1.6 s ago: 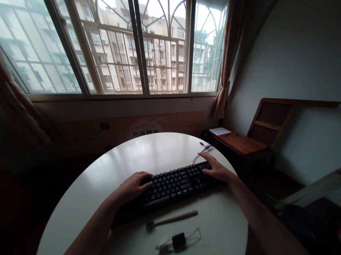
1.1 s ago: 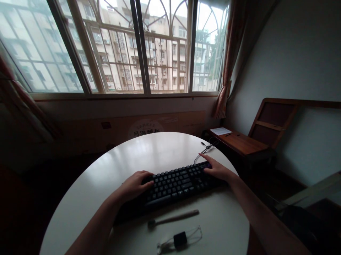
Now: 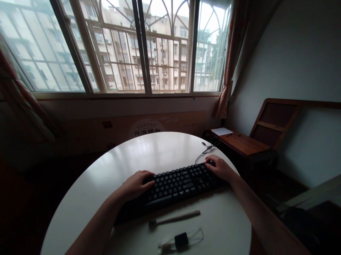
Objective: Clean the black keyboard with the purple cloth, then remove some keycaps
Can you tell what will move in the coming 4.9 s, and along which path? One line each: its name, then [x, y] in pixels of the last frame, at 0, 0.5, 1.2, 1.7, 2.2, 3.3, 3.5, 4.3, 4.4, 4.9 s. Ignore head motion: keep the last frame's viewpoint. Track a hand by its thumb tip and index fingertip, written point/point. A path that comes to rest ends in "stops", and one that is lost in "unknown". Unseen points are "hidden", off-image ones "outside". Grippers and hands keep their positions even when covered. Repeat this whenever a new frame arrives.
purple cloth: [210, 164] [208, 170] [206, 169] [212, 159] [215, 166] [212, 170] [214, 171] [215, 168] [219, 170] [218, 171]
left hand: [155, 182]/[156, 178] [155, 182]/[156, 178] [155, 183]/[156, 178] [155, 183]/[156, 178] [154, 182]/[157, 174] [159, 182]/[160, 171] [159, 182]/[159, 172] unknown
right hand: [207, 164]/[206, 164] [201, 171]/[201, 171] [204, 171]/[202, 166] [211, 156]/[211, 156] [212, 166]/[210, 166] [212, 170]/[208, 168] [211, 170]/[208, 170] [211, 169]/[208, 170] [214, 166]/[211, 167] [214, 168]/[211, 167]

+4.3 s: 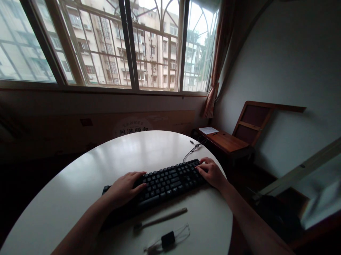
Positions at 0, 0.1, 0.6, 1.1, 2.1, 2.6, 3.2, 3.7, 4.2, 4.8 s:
purple cloth: [201, 166] [205, 168] [204, 169] [205, 170] [206, 170] [212, 178] stops
right hand: [198, 167]/[195, 168] [201, 164]/[198, 165] [201, 167]/[198, 166] [201, 166]/[198, 166] [201, 166]/[198, 166] [208, 163]/[203, 160] [206, 162]/[203, 161] [208, 161]/[206, 160] [204, 165]/[200, 162] [207, 169]/[202, 162]

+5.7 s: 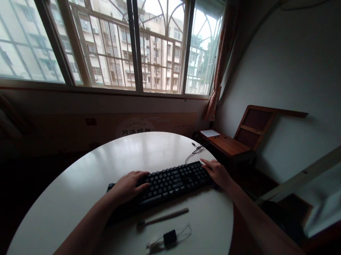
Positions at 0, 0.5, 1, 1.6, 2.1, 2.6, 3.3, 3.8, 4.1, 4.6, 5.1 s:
purple cloth: [215, 181] [216, 181] [218, 179] [221, 178] [221, 179] [217, 180] [200, 166] [197, 171] [198, 174] [200, 179] [209, 190]
left hand: [148, 184]/[150, 174] [148, 184]/[149, 174] [154, 184]/[155, 170] [166, 196]/[167, 176] [167, 196]/[167, 176] unknown
right hand: [205, 166]/[201, 159] [210, 172]/[205, 163] [214, 165]/[213, 165] [200, 159]/[200, 162] [205, 168]/[204, 171] [213, 178]/[211, 182] [198, 163]/[195, 164] [196, 172]/[197, 175] [200, 174]/[199, 177] [204, 181]/[203, 184] [207, 194]/[202, 196]

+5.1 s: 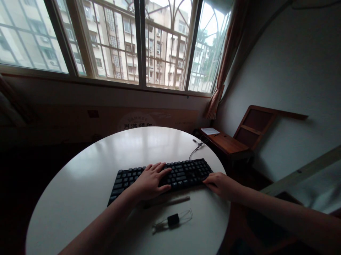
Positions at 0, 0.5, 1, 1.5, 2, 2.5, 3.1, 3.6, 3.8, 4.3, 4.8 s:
purple cloth: [209, 181] [208, 176] [216, 173] [203, 180] [196, 178] [189, 183] [185, 187] [162, 194] [148, 202] [113, 210] [121, 173]
right hand: [207, 185]/[202, 187] [206, 179]/[209, 175] [214, 174]/[217, 172] [207, 181]/[205, 180] [197, 178]/[199, 175] [185, 182]/[188, 182] [189, 184]/[185, 184] [165, 192]/[168, 193] [149, 198]/[152, 198] [111, 210]/[115, 212] [122, 171]/[119, 170]

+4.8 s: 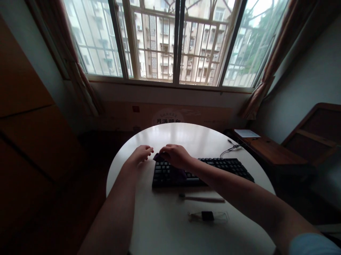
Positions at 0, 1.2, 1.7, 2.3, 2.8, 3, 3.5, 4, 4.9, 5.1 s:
purple cloth: [161, 157] [175, 173] [168, 179] [155, 190] [178, 174] [176, 175] [174, 171] [172, 168] [203, 165] [215, 165]
left hand: [156, 149]/[154, 154] [159, 162]/[152, 163] [158, 161]/[153, 160] [158, 161]/[152, 159] [158, 162]/[152, 160] [158, 162]/[152, 159] [160, 161]/[152, 159] [160, 164]/[151, 166] [163, 163]/[154, 166] [163, 162]/[153, 166]
right hand: [162, 156]/[159, 155] [157, 162]/[154, 162] [155, 169]/[155, 172] [154, 183]/[153, 186] [156, 162]/[150, 161] [157, 162]/[152, 161] [155, 187]/[156, 189] [161, 154]/[159, 156] [204, 158]/[201, 160] [217, 158]/[214, 161]

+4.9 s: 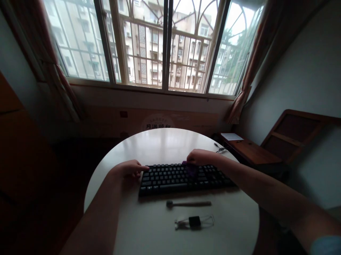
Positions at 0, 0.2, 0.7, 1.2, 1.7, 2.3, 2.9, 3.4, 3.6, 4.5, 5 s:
purple cloth: [191, 170] [203, 169] [230, 164] [211, 167] [208, 172] [209, 177] [213, 185] [215, 164] [217, 169] [229, 184] [209, 170]
left hand: [151, 170]/[141, 175] [151, 170]/[140, 174] [151, 169]/[141, 174] [159, 157]/[156, 158] [179, 175]/[177, 162] [180, 173]/[176, 163] stops
right hand: [192, 163]/[189, 166] [204, 163]/[202, 166] [224, 155]/[223, 156] [213, 168]/[208, 167] [209, 171]/[210, 175] [215, 184]/[218, 188] [221, 188]/[223, 190] [219, 166]/[219, 167] [221, 169]/[221, 171] [229, 189]/[228, 191] [216, 180]/[211, 176]

